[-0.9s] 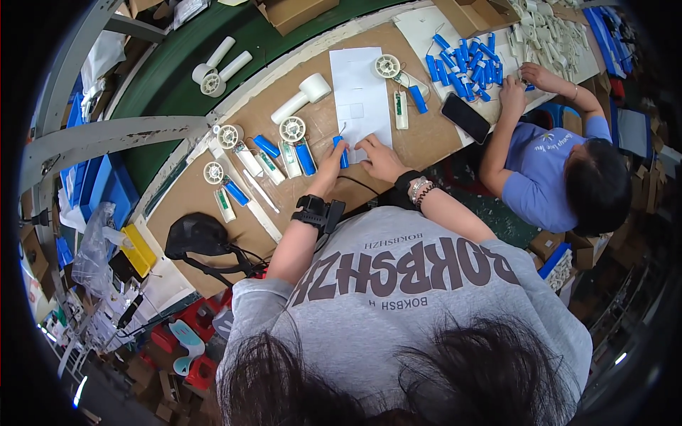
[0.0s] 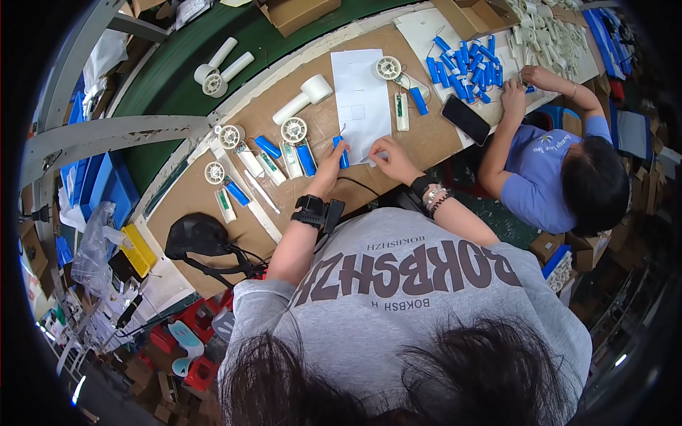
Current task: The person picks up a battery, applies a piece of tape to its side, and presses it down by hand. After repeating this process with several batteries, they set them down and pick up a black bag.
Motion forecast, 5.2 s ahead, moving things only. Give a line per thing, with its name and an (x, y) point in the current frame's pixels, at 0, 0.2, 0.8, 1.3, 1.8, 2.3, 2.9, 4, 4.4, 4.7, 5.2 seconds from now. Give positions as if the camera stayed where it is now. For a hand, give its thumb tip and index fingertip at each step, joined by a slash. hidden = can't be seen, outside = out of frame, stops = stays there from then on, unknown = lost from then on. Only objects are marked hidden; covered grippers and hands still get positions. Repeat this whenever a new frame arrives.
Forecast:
blue battery with wire: (341, 151) (336, 146) (351, 147) (352, 115) (357, 115) (356, 117) (354, 119) (334, 109) (342, 118) (355, 124) (445, 79)
small piece of white tape: (369, 161) (372, 158) (377, 151) (370, 141) (367, 140) (365, 141) (364, 142) (359, 118) (362, 126) (369, 132) hidden
left hand: (340, 140)/(348, 145) (336, 136)/(345, 139) (350, 136)/(359, 139) (349, 105)/(367, 103) (354, 106)/(371, 104) (353, 108)/(370, 106) (351, 109)/(368, 108) (327, 106)/(343, 95) (335, 113)/(345, 104) (358, 120)/(361, 115) (368, 151)/(365, 145)
right hand: (372, 157)/(373, 154) (379, 154)/(380, 151) (386, 147)/(384, 144) (388, 134)/(384, 128) (383, 132)/(381, 126) (380, 133)/(380, 128) (378, 135)/(380, 125) (364, 130)/(364, 108) (358, 133)/(360, 110) (370, 138)/(370, 119) (438, 88)/(444, 93)

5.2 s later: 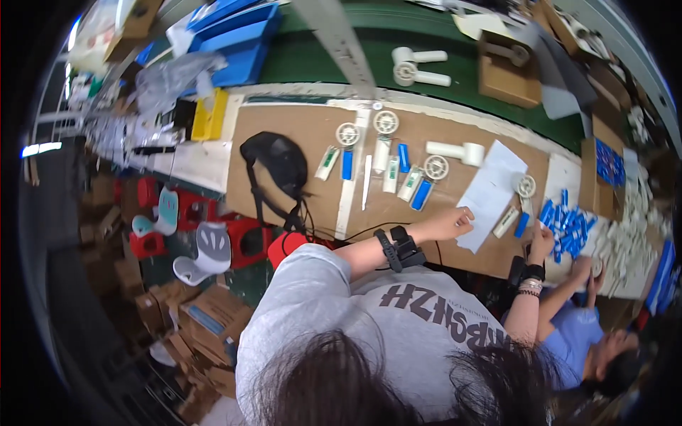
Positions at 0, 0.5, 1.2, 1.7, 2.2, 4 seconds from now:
black bag with strap: (277, 160) (277, 160) (277, 160) (274, 160) (272, 167) (271, 424)
left hand: (470, 227)/(469, 220) (460, 238)/(460, 228) (398, 181)/(399, 168) (281, 156)/(257, 158) (254, 157)/(254, 161) outside
right hand: (536, 221)/(536, 228) (534, 206)/(541, 214) (535, 220)/(544, 218) (526, 241)/(534, 235) (521, 234)/(525, 227) unknown

